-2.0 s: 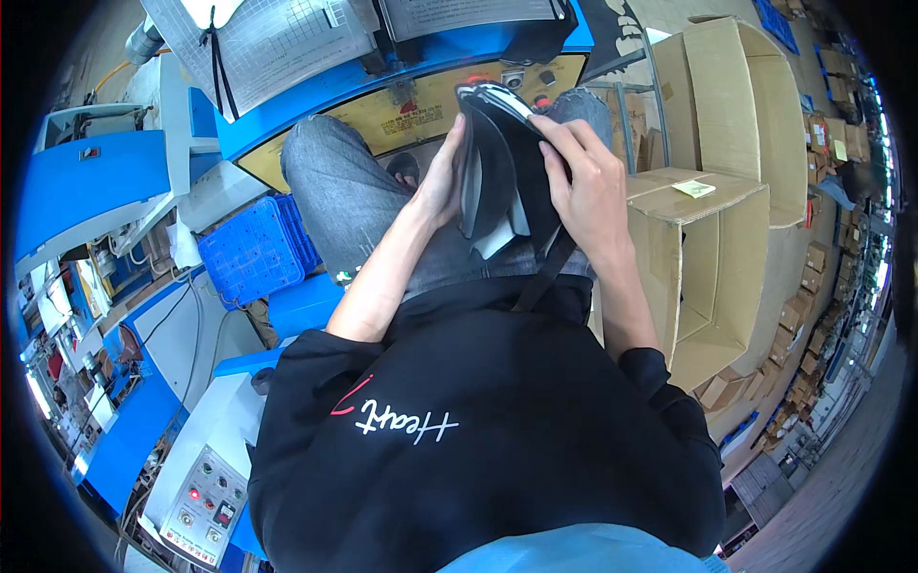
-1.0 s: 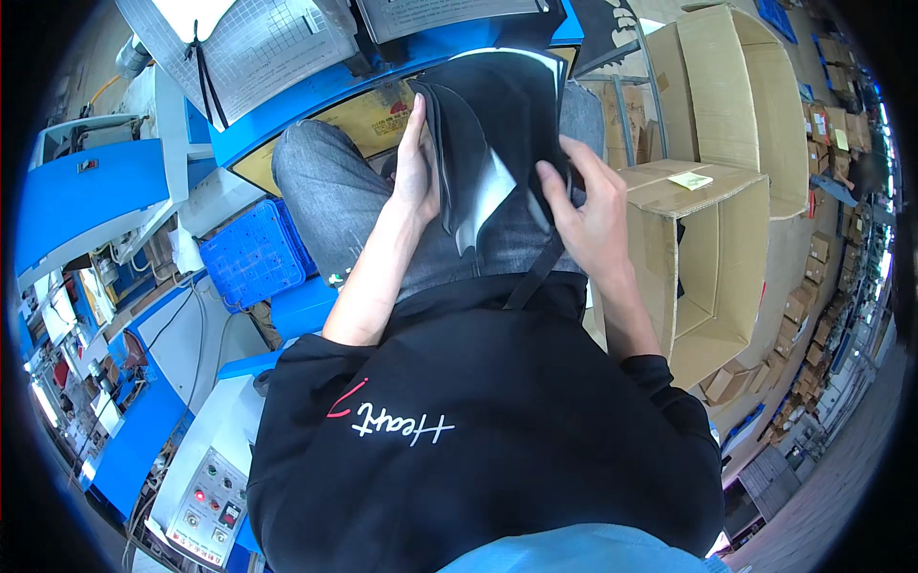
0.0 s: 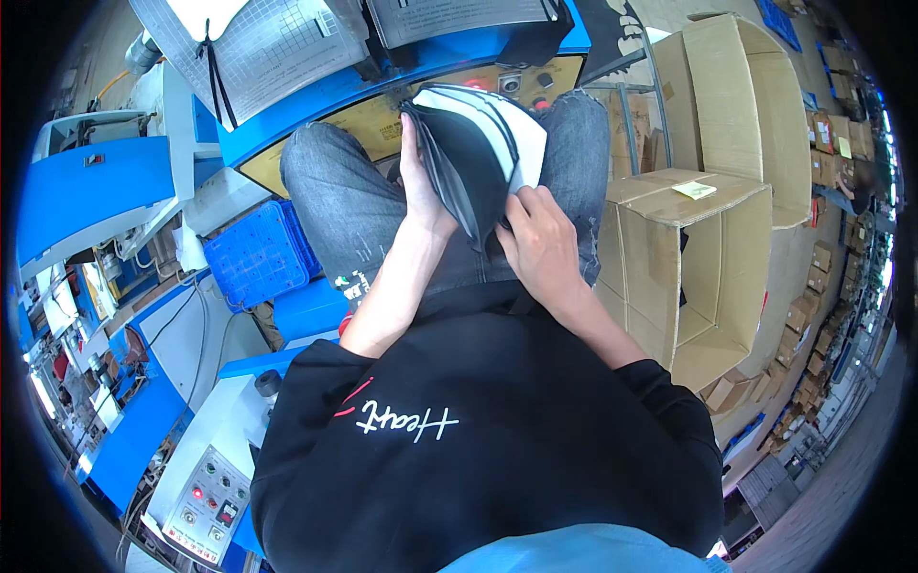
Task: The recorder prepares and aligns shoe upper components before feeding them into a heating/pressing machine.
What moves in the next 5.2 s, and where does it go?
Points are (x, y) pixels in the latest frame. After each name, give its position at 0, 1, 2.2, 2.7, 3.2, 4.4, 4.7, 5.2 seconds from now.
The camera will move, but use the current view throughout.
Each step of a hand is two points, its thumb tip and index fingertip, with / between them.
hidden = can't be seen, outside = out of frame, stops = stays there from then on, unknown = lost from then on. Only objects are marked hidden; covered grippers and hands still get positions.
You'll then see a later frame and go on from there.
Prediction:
thick stack of black-and-white shoe uppers: (473, 155) (797, 259) (691, 290) (691, 290) hidden hidden hidden hidden
left hand: (403, 116)/(465, 103) (527, 158)/(526, 150) (410, 162)/(407, 164) (427, 194)/(415, 190) (426, 201)/(415, 196) (266, 212)/(267, 225) (441, 176)/(434, 188) (469, 168)/(462, 168)
right hand: (508, 226)/(513, 203) (763, 287)/(783, 272) (673, 264)/(676, 264) (658, 251)/(669, 239) (682, 143)/(695, 133) unknown

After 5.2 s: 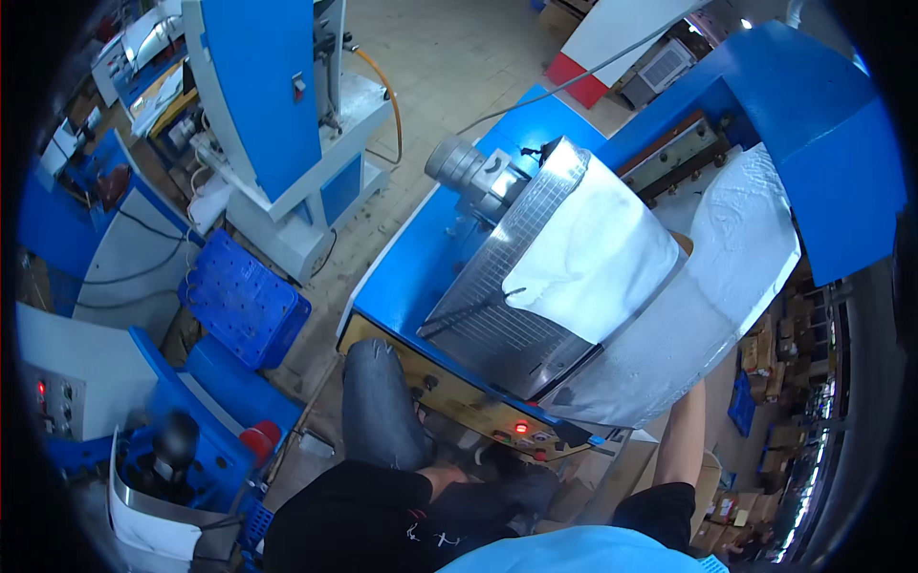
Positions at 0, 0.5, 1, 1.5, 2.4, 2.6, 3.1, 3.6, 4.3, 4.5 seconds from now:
small stack of black shoe uppers: (574, 434) (574, 434) (574, 434) (574, 434) (574, 434) (574, 434) (574, 434) (603, 427) (623, 421) (641, 443)
left hand: (465, 455)/(456, 447) (473, 448)/(464, 440) (462, 464)/(446, 456) (449, 421)/(442, 414) (397, 391)/(393, 381) (396, 390)/(394, 379) (398, 389)/(394, 379) (395, 388)/(393, 378) (404, 391)/(401, 377) (492, 444)/(491, 429)
right hand: (693, 227)/(701, 217) (683, 278)/(688, 269) (685, 334)/(698, 319) (534, 455)/(542, 463) (530, 452)/(536, 458) (552, 456)/(552, 459) (593, 421)/(597, 423) (584, 418)/(600, 426) (580, 424)/(597, 428) (605, 461)/(597, 449)

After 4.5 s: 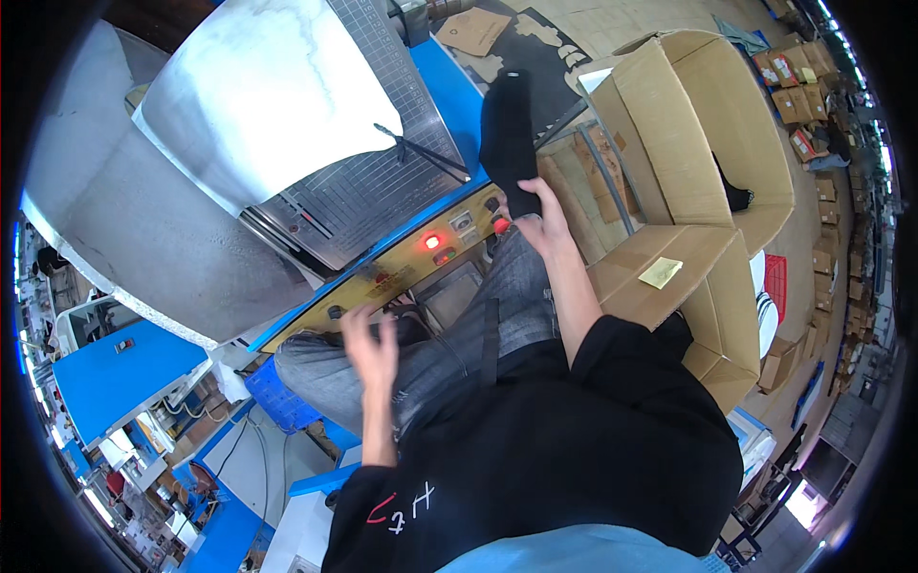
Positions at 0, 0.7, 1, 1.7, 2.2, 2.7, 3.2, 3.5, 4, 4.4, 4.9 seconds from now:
small stack of black shoe uppers: (508, 140) (515, 207) (509, 200) (509, 186) (483, 139) (473, 139) (476, 136) (455, 125) (455, 123) (455, 121) hidden
single shoe upper with white lining: hidden hidden hidden hidden hidden hidden (512, 143) (584, 138) (532, 132) (366, 344) (352, 311)
left hand: (389, 318)/(376, 307) (487, 201)/(488, 194) (489, 206)/(491, 201) (496, 206)/(498, 194) (464, 170)/(460, 166) (461, 165)/(433, 166) (470, 164)/(445, 175) (454, 170)/(433, 165) (495, 283)/(484, 257) (298, 350)/(318, 306) (327, 312)/(318, 284)
right hand: (524, 186)/(509, 178) (522, 272)/(543, 220) (518, 261)/(537, 214) (514, 231)/(536, 194) (491, 193)/(511, 165) (494, 187)/(502, 152) (527, 163)/(529, 165) (605, 143)/(607, 140) (569, 194)/(606, 132) (431, 362)/(418, 336) (363, 275)/(355, 251)

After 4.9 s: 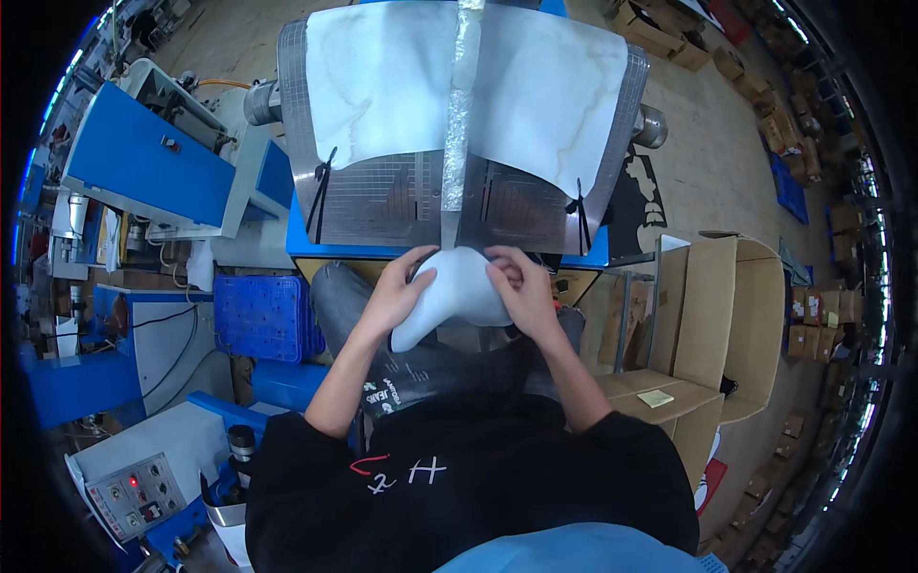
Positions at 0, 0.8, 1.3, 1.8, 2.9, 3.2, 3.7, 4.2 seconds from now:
single shoe upper with white lining: (456, 289) (442, 217) (450, 96) (452, 84) (474, 64) (467, 63) (451, 64) (462, 63)
left hand: (435, 276)/(438, 251) (429, 157)/(423, 155) (443, 46)/(436, 42) (445, 21)/(440, 16) (456, 1)/(460, 0) outside outside/(458, 9) (464, 5)/(462, 8)
right hand: (492, 270)/(494, 250) (467, 155)/(472, 153) (508, 60)/(509, 53) (501, 26)/(502, 16) (523, 31)/(523, 23) (500, 12)/(502, 4) (491, 5)/(499, 9) (484, 0)/(477, 3)

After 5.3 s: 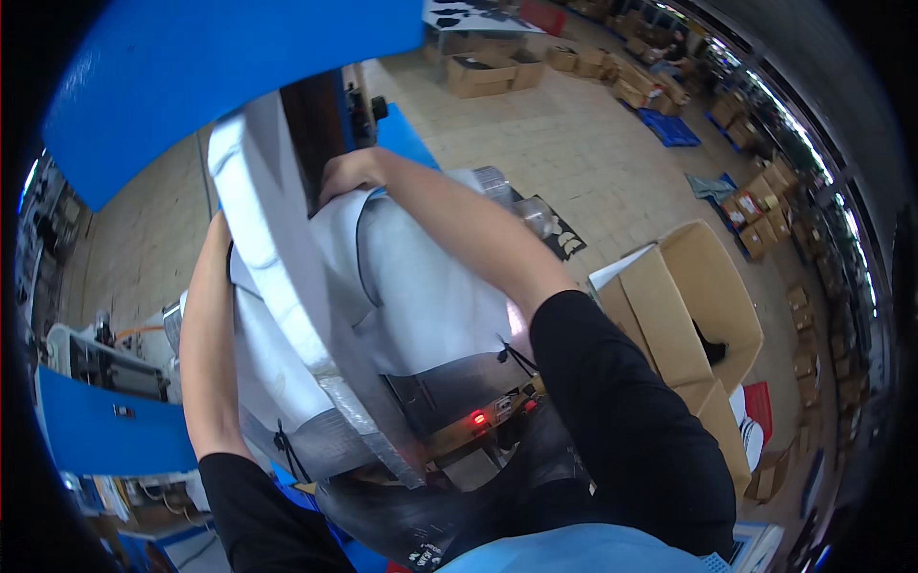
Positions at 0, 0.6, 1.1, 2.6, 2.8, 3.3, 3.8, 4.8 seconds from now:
single shoe upper with white lining: (333, 251) (304, 265) (307, 296) (341, 260) (334, 264) (325, 271) (319, 268) (319, 248)
left hand: (314, 184)/(322, 183) (289, 301)/(278, 318) (327, 354)/(322, 364) (304, 203)/(297, 210) (306, 200)/(300, 207) (302, 214)/(300, 214) (297, 206)/(299, 213) (312, 197)/(313, 197)
right hand: (327, 207)/(330, 208) (332, 187)/(341, 163) (384, 240)/(377, 217) (390, 217)/(383, 210) (369, 209)/(365, 203) (319, 195)/(318, 186) (307, 192)/(311, 182) (329, 192)/(328, 198)

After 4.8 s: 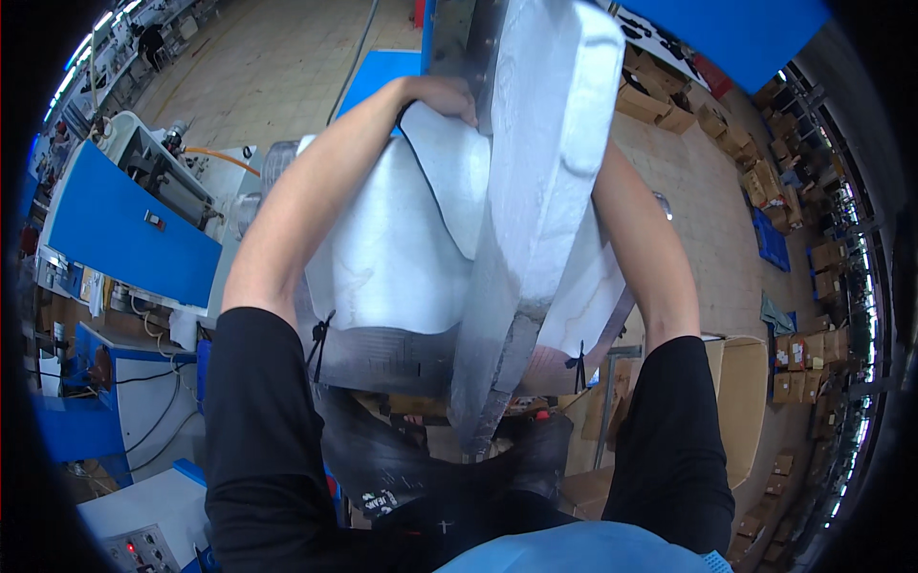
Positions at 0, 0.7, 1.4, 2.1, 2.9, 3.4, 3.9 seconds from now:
left hand: (481, 120)/(478, 119) (473, 117)/(472, 118) (478, 118)/(478, 120) (477, 121)/(480, 121) (471, 244)/(455, 248) (457, 233)/(443, 233) (449, 228)/(439, 234)
right hand: (501, 124)/(494, 129) (498, 123)/(490, 129) (503, 123)/(498, 127) (502, 124)/(496, 129) (546, 218)/(536, 216) (518, 215)/(510, 211) (499, 127)/(494, 131)

